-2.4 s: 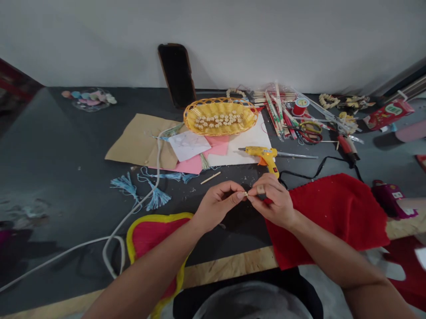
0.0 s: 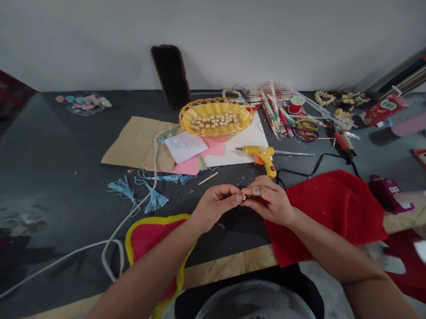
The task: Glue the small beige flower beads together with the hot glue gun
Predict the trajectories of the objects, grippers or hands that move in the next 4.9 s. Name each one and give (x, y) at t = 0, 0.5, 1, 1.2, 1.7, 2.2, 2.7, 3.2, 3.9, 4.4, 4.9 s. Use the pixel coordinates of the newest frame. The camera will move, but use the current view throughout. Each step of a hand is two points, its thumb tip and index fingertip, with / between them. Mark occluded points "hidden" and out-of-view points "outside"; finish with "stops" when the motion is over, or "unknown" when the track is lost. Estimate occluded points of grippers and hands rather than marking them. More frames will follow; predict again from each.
yellow hot glue gun: (262, 154) (262, 154) (262, 154) (262, 154) (262, 154) (262, 154) (262, 154) (262, 154) (274, 143) (277, 167) (265, 177)
beige flower bead cluster: (244, 197) (244, 196) (254, 188) (254, 188) (253, 191) (250, 194) (245, 199) (235, 185) (234, 184) (222, 177) (223, 177)
left hand: (245, 196)/(243, 201) (244, 197)/(244, 199) (245, 200)/(239, 199) (241, 195)/(237, 199) (239, 192)/(235, 201) (245, 200)/(244, 195) (245, 199)/(245, 203) (236, 185)/(233, 189) (234, 185)/(233, 188) (222, 177)/(223, 180) (222, 178)/(223, 180)
right hand: (245, 202)/(241, 195) (246, 200)/(243, 195) (255, 191)/(252, 187) (254, 192)/(251, 188) (254, 194)/(251, 190) (252, 198)/(250, 193) (246, 203)/(243, 198) (272, 173)/(267, 170) (279, 162)/(284, 150) (282, 176)/(269, 177) (270, 187)/(260, 179)

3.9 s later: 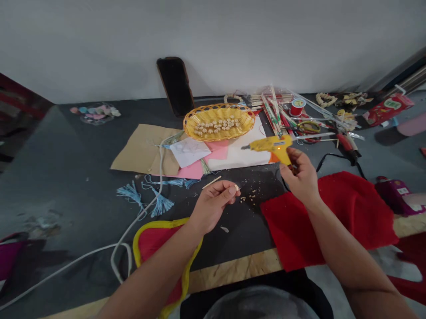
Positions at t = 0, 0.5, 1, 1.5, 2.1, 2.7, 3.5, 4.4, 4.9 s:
yellow hot glue gun: (276, 146) (279, 170) (267, 180) (266, 182) (267, 182) (267, 183) (268, 160) (263, 153) (263, 153)
beige flower bead cluster: (237, 188) (226, 180) (226, 181) (227, 181) (228, 182) (227, 181) (226, 179) (232, 184) (239, 189)
left hand: (237, 189)/(236, 192) (225, 181)/(226, 184) (225, 182)/(227, 184) (225, 183)/(228, 185) (225, 183)/(228, 186) (226, 182)/(227, 185) (227, 181)/(225, 184) (233, 184)/(232, 187) (239, 190)/(239, 193)
right hand: (281, 165)/(286, 152) (284, 179)/(272, 181) (273, 190)/(263, 182) (272, 191)/(263, 185) (272, 191)/(265, 198) (271, 192)/(262, 184) (268, 162)/(268, 164) (255, 188)/(256, 191) (255, 189)/(252, 189)

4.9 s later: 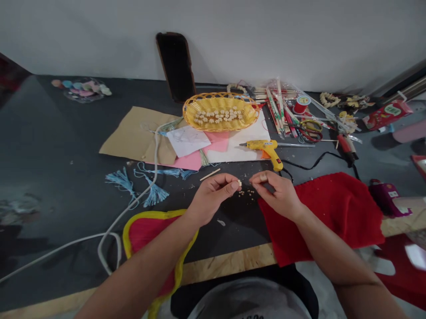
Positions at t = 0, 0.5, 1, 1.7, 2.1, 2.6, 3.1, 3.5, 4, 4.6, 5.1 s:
beige flower bead cluster: (240, 183) (245, 188) (247, 190) (247, 190) (247, 190) (247, 189) (248, 191) (249, 195) stops
tiny beige bead: (250, 182) (249, 191) (248, 191) hidden hidden hidden hidden hidden hidden hidden hidden
left hand: (241, 184)/(239, 187) (248, 189)/(245, 193) (249, 191)/(246, 194) (249, 191)/(246, 194) (248, 190)/(246, 194) (249, 191)/(246, 194) (249, 191)/(245, 195) (252, 195)/(246, 202) stops
right hand: (256, 184)/(252, 184) (249, 194)/(251, 196) (250, 193)/(251, 195) (250, 193)/(251, 196) (251, 193)/(251, 195) (251, 193)/(251, 196) (250, 196)/(251, 194) (249, 201)/(247, 193) stops

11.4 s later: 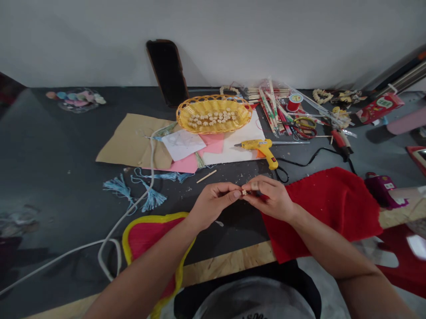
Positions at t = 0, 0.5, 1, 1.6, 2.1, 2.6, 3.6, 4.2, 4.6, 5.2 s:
yellow hot glue gun: (261, 147) (261, 147) (261, 147) (261, 147) (261, 147) (261, 147) (261, 147) (261, 147) (261, 148) (283, 137)
beige flower bead cluster: (244, 192) (244, 192) (243, 194) (241, 190) (243, 191) (242, 191) (243, 191) (231, 181) stops
left hand: (245, 192)/(243, 198) (244, 193)/(243, 197) (244, 193)/(242, 198) (242, 191)/(240, 193) (243, 191)/(242, 194) (243, 192)/(241, 196) (245, 193)/(243, 197) (232, 181)/(231, 184) (232, 182)/(231, 184) (229, 182)/(228, 186)
right hand: (245, 198)/(242, 192) (245, 198)/(244, 191) (246, 197)/(244, 193) (246, 195)/(246, 192) (246, 192)/(248, 198) (246, 194)/(247, 200) (245, 196)/(244, 192) (258, 179)/(254, 179) (270, 160)/(273, 154) (279, 157)/(281, 144)

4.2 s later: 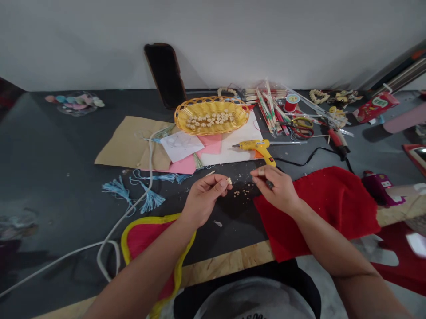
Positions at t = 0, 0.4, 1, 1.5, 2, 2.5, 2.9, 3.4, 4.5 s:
yellow hot glue gun: (258, 148) (258, 148) (280, 137) (273, 153) (260, 171) (258, 175) (258, 175) (259, 174) (262, 170)
beige flower bead cluster: (229, 181) (229, 181) (227, 181) (219, 177) (215, 174) (217, 175) (218, 177) (218, 176) (214, 171)
left hand: (229, 181)/(229, 184) (230, 182)/(229, 185) (227, 183)/(226, 186) (218, 177)/(218, 181) (215, 174)/(216, 178) (217, 176)/(218, 179) (217, 177)/(218, 179) (217, 177)/(218, 179) (215, 173)/(214, 176)
right hand: (256, 179)/(252, 179) (268, 160)/(271, 155) (277, 157)/(279, 145) (275, 169)/(266, 164) (271, 179)/(258, 187) (268, 182)/(260, 194) (267, 182)/(261, 196) (268, 183)/(261, 195) (273, 171)/(261, 179)

